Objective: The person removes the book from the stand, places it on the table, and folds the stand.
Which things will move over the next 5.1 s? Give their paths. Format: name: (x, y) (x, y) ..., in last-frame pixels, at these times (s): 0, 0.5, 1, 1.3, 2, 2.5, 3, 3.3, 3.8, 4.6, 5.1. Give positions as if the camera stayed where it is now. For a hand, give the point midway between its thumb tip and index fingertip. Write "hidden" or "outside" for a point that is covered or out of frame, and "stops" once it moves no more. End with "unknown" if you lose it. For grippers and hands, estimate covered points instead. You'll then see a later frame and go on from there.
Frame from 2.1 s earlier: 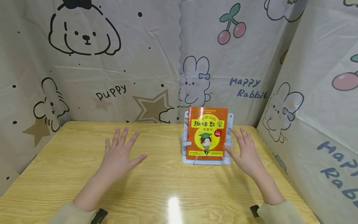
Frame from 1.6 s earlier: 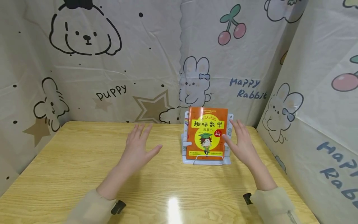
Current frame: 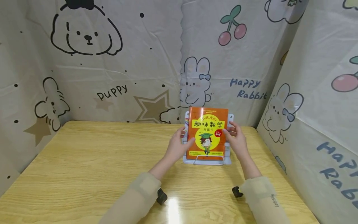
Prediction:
orange book: (208, 134) (207, 134) (207, 134) (207, 134) (208, 134) (208, 134) (207, 133) (208, 132) (208, 130) (208, 125) (209, 121)
left hand: (189, 132) (191, 130) (192, 129) (192, 129) (190, 128) (189, 129) (188, 129) (188, 128) (188, 126) (188, 122) (188, 119)
right hand: (225, 125) (225, 125) (225, 126) (225, 126) (224, 128) (224, 129) (224, 128) (225, 127) (225, 125) (225, 119) (227, 114)

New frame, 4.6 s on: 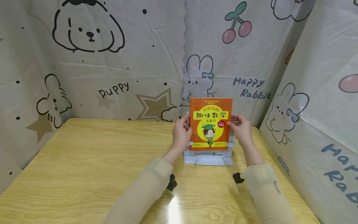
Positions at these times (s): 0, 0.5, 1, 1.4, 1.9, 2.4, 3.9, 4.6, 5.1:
orange book: (210, 124) (211, 120) (212, 116) (214, 113) (214, 110) (213, 108) (193, 108) (177, 111) (162, 119)
left hand: (190, 121) (190, 118) (190, 115) (191, 112) (192, 107) (189, 104) (167, 102) (151, 106) (137, 112)
right hand: (228, 118) (229, 114) (231, 110) (233, 108) (234, 105) (233, 103) (221, 103) (206, 107) (193, 115)

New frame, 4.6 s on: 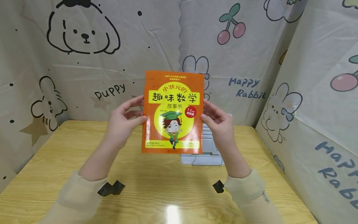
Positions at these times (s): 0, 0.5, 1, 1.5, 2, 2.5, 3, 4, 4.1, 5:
orange book: (173, 112) (158, 120) (150, 127) (142, 135) (137, 141) (133, 145) (133, 147) (129, 147) stops
left hand: (146, 107) (133, 113) (126, 120) (120, 127) (115, 133) (114, 137) (114, 140) stops
right hand: (202, 107) (188, 116) (179, 122) (169, 128) (162, 135) (158, 138) (156, 140) (151, 140) stops

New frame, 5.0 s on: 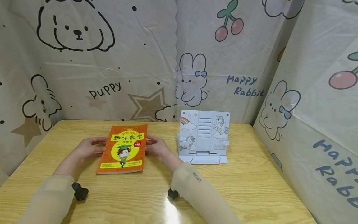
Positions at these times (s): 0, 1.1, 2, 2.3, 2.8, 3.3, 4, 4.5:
left hand: (110, 142) (109, 144) (109, 145) (107, 143) (111, 140) (115, 137) (128, 138) (143, 137)
right hand: (146, 141) (145, 145) (143, 146) (145, 145) (150, 142) (159, 138) (177, 130) (193, 126)

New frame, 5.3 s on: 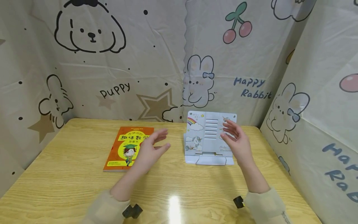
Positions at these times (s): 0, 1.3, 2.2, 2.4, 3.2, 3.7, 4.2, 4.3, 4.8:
left hand: (170, 136) (187, 135) (189, 132) (190, 133) (188, 133) (187, 134) (187, 136) stops
right hand: (222, 127) (234, 130) (230, 129) (230, 129) (229, 128) (228, 128) (226, 127) stops

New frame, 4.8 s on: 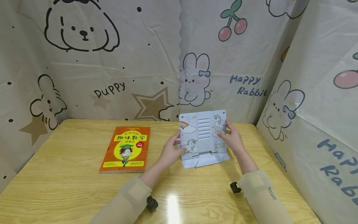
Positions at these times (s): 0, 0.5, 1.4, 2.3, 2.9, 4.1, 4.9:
pale blue unicorn book stand: (204, 138) (203, 139) (201, 141) (198, 141) (198, 141) (198, 141) (195, 141)
left hand: (183, 138) (182, 140) (181, 146) (179, 150) (177, 141) (179, 128) (178, 130)
right hand: (221, 125) (219, 125) (214, 124) (210, 123) (211, 125) (202, 132) (199, 131)

